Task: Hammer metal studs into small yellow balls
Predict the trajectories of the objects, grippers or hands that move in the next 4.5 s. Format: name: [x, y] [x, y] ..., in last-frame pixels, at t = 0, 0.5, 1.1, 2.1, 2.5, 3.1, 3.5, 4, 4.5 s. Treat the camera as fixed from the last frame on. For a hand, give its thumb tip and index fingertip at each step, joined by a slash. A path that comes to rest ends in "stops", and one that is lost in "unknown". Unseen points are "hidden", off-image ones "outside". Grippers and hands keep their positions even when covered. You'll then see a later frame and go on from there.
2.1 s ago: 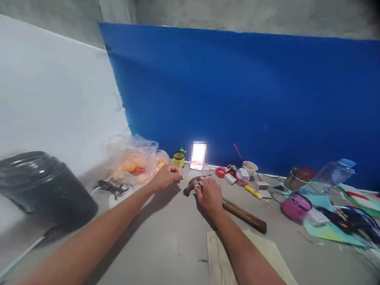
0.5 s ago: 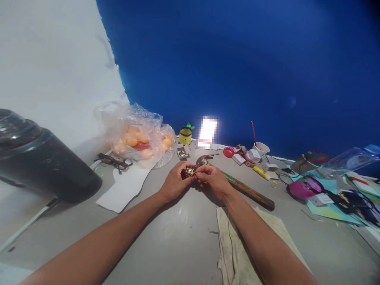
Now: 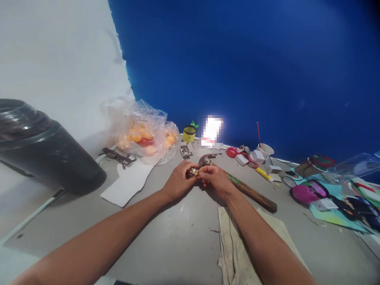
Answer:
left hand: [199, 178]/[200, 170] [198, 179]/[198, 171] [196, 179]/[198, 172] [200, 174]/[199, 164] [189, 165]/[194, 159] [195, 172]/[197, 161] [196, 174]/[199, 162] [193, 167]/[197, 163] [195, 169]/[197, 160]
right hand: [197, 174]/[200, 175] [194, 175]/[199, 176] [195, 175]/[197, 177] [212, 165]/[212, 164] [210, 169]/[212, 164] stops

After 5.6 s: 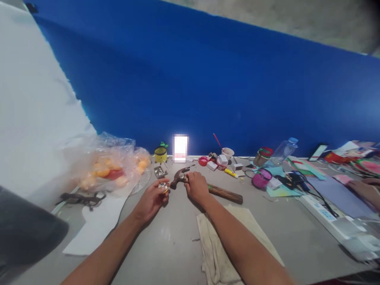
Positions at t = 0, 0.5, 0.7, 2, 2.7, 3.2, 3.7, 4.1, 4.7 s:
studded yellow ball: [164, 188] [166, 193] [170, 194] [170, 193] [170, 194] [170, 193] [170, 191] [166, 186] [160, 186]
left hand: [168, 188]/[168, 181] [174, 192]/[172, 187] [175, 196]/[174, 192] [176, 195]/[175, 193] [176, 195]/[175, 193] [176, 195]/[175, 193] [174, 189]/[176, 190] [172, 190]/[171, 182] [165, 190]/[164, 179]

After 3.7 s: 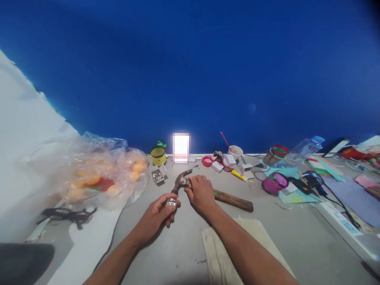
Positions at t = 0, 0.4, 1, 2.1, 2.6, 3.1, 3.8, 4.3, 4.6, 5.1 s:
studded yellow ball: [171, 203] [166, 199] [159, 195] [165, 201] [163, 197] [164, 194] [155, 208] hidden hidden hidden
left hand: [175, 203]/[177, 199] [173, 205]/[172, 192] [165, 200]/[164, 187] [169, 207]/[170, 201] [171, 203]/[167, 189] [163, 195]/[165, 187] [162, 196]/[157, 202] [159, 176]/[158, 180] [160, 175]/[160, 178] [157, 174]/[160, 175]
right hand: [187, 189]/[189, 183] [186, 188]/[190, 183] [189, 183]/[191, 178] [183, 191]/[180, 190] [193, 181]/[191, 174] [193, 184]/[194, 180] [192, 184]/[191, 178] stops

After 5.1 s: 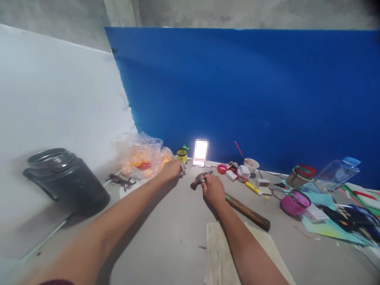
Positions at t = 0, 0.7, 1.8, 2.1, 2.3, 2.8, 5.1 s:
small box of metal studs: hidden hidden [45, 245] [52, 231] [74, 225] [123, 213] hidden
left hand: [179, 169]/[181, 171] [192, 186]/[189, 185] [151, 274]/[151, 272] [58, 247]/[62, 244] unknown
right hand: [205, 183]/[204, 180] [192, 185]/[191, 187] [197, 188]/[196, 188] stops

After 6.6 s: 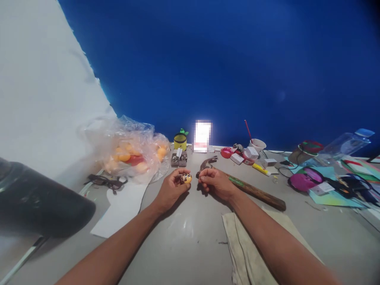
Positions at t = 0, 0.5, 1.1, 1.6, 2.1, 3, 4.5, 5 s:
right hand: [199, 178]/[201, 177] [212, 160]/[214, 160] [191, 166]/[196, 164] [192, 175]/[194, 177] [193, 174]/[195, 175] [192, 174]/[195, 177] [189, 178]/[192, 180] [189, 178]/[192, 181]

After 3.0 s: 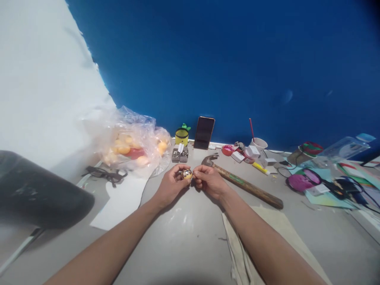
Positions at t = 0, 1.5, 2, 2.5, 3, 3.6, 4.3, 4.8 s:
right hand: [194, 172]/[196, 174] [191, 175]/[193, 177] [190, 175]/[193, 178] [190, 177]/[193, 177] stops

